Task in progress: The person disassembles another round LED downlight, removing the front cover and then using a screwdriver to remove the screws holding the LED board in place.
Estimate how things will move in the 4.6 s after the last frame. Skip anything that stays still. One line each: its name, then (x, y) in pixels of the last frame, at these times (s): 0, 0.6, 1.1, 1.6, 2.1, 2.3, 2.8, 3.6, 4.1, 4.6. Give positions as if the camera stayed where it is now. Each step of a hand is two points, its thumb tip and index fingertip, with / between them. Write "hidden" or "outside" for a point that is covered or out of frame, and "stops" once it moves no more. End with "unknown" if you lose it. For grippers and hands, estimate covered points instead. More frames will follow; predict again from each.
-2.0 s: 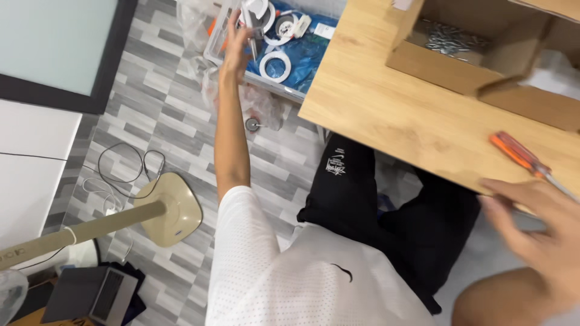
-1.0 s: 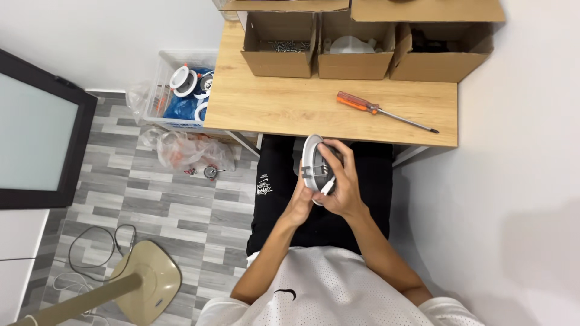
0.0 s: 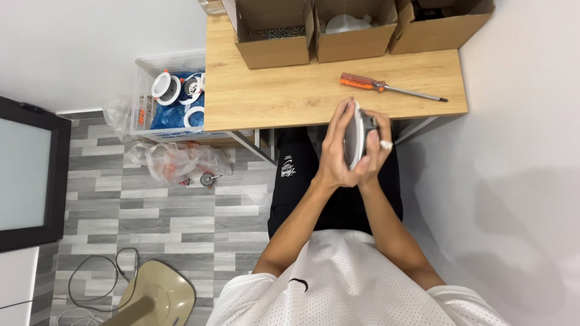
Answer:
grey downlight housing with LED board: (366, 131) (386, 130) (374, 125) (380, 135) (370, 103) (361, 112) (337, 151) (339, 154) (373, 156) (375, 154)
white downlight trim ring: (354, 136) (373, 138) (362, 128) (364, 144) (354, 112) (349, 118) (330, 154) (317, 161) (308, 154) (289, 119)
frosted round diffuser disc: (350, 138) (368, 138) (356, 129) (359, 144) (350, 113) (345, 121) (327, 157) (318, 162) (307, 157) (288, 121)
left hand: (373, 168)/(354, 109) (390, 172)/(378, 112) (375, 151)/(359, 108) (386, 188)/(366, 119) (381, 145)/(345, 86) (375, 160)/(345, 88) (345, 168)/(324, 137) (300, 153)/(318, 154) (274, 148)/(293, 142) (266, 140)/(273, 132)
right hand: (375, 139)/(367, 118) (394, 132)/(378, 116) (382, 137)/(371, 118) (387, 137)/(372, 120) (371, 115)/(366, 93) (355, 101)/(344, 91) (343, 147)/(333, 146) (347, 149)/(339, 142) (384, 150)/(366, 146) (378, 144)/(360, 145)

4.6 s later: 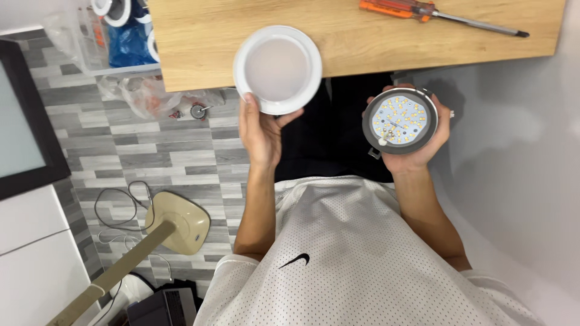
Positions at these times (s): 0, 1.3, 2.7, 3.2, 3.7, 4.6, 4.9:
grey downlight housing with LED board: (400, 120) (324, 133) (339, 136) (340, 138) (341, 140) (341, 142) (330, 135)
white downlight trim ring: (277, 70) (275, 51) stops
frosted round diffuser disc: (276, 70) (274, 50) stops
orange-handled screwdriver: (435, 14) (435, 14) (454, 108) (448, 107) (414, 147) (423, 132) (444, 127)
left hand: (248, 99)/(258, 82) (350, 169)/(305, 109) (366, 168)/(318, 114) (367, 170)/(320, 118) (368, 167)/(324, 122) (365, 168)/(325, 127) (358, 161)/(311, 119)
right hand: (406, 106)/(379, 105) (403, 42)/(427, 12) (526, 124)/(520, 84) (508, 119)/(505, 87) (452, 197)/(551, 174) (458, 162)/(465, 111) (480, 145)/(492, 111)

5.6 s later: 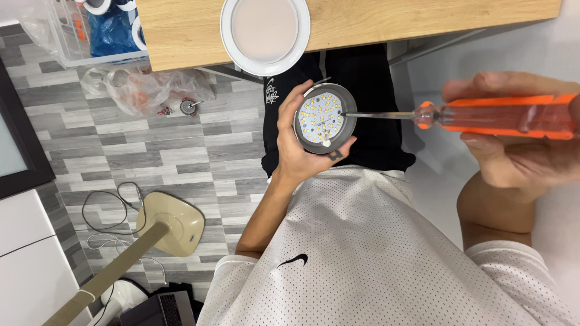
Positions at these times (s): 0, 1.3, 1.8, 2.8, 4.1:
orange-handled screwdriver: (426, 115) (436, 130) (426, 126) (415, 139) (423, 128)
left hand: (355, 145)/(303, 102) (357, 145)/(302, 104) (355, 143)/(301, 103) (346, 141)/(288, 100) (353, 141)/(299, 100)
right hand: (471, 128)/(484, 83) (448, 167)/(499, 117) (463, 144)/(471, 123) (459, 174)/(444, 136) (483, 142)/(485, 100)

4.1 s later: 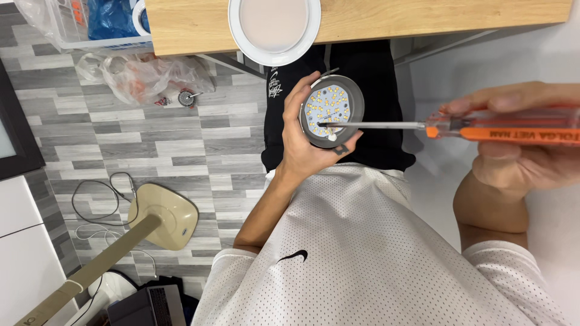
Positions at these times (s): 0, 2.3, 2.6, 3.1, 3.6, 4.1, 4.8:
grey downlight housing with LED board: (331, 110) (329, 119) (336, 129) (350, 109) (347, 104) (343, 111) (342, 100)
orange-handled screwdriver: (437, 126) hidden (434, 106) (411, 112) (415, 106) (413, 116) (414, 112)
left hand: (361, 138)/(310, 93) (355, 157)/(310, 93) (342, 173)/(328, 98) (321, 143)/(325, 98) (325, 129)/(305, 107) (318, 128)/(305, 112) (318, 120)/(298, 104)

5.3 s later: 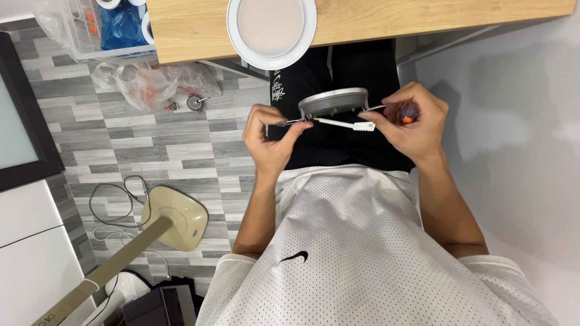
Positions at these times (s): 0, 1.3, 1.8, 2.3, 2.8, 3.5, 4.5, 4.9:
grey downlight housing with LED board: (333, 102) (334, 113) (342, 73) hidden hidden hidden hidden hidden
white downlight trim ring: (271, 24) (271, 24) (271, 24) (271, 24) (271, 24) (261, 14) (309, 98) (331, 99)
frosted round diffuser disc: (271, 24) (271, 24) (271, 24) (271, 24) (271, 24) (262, 18) (308, 99) (330, 99)
orange-handled screwdriver: (408, 113) (407, 119) (403, 121) (361, 143) (398, 113) outside outside outside
left hand: (311, 127)/(286, 128) (314, 144)/(287, 141) (315, 114)/(299, 112) unknown
right hand: (365, 114)/(386, 107) (362, 124)/(390, 111) (365, 120)/(398, 78) (339, 156)/(340, 138) (390, 129)/(388, 110) outside (460, 3)/outside (367, 91)/(377, 62)

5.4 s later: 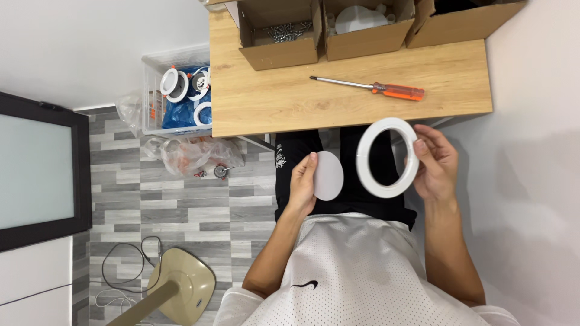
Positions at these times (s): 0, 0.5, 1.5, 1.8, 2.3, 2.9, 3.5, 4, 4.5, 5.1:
white downlight trim ring: (388, 158) (436, 121) (460, 66) (449, 81) (450, 83) (450, 77) (447, 72) (436, 60) outside outside
frosted round diffuser disc: (326, 176) (319, 167) (326, 111) (354, 51) (377, 6) (378, 8) (370, 20) stops
left hand: (314, 161)/(325, 164) (311, 177)/(308, 164) (309, 120)/(313, 109) (335, 71)/(338, 60) (373, 22)/(374, 29) (363, 18)/(368, 20) (419, 84)/(443, 47) (420, 63)/(435, 60) outside outside
right hand: (419, 147)/(419, 134) (423, 150)/(429, 135) (460, 75)/(463, 79) (457, 83)/(458, 85) (450, 82)/(460, 89) (453, 76)/(462, 83) (457, 82)/(459, 77) (453, 74)/(464, 70) (451, 80)/(456, 80) (449, 84)/(450, 84)

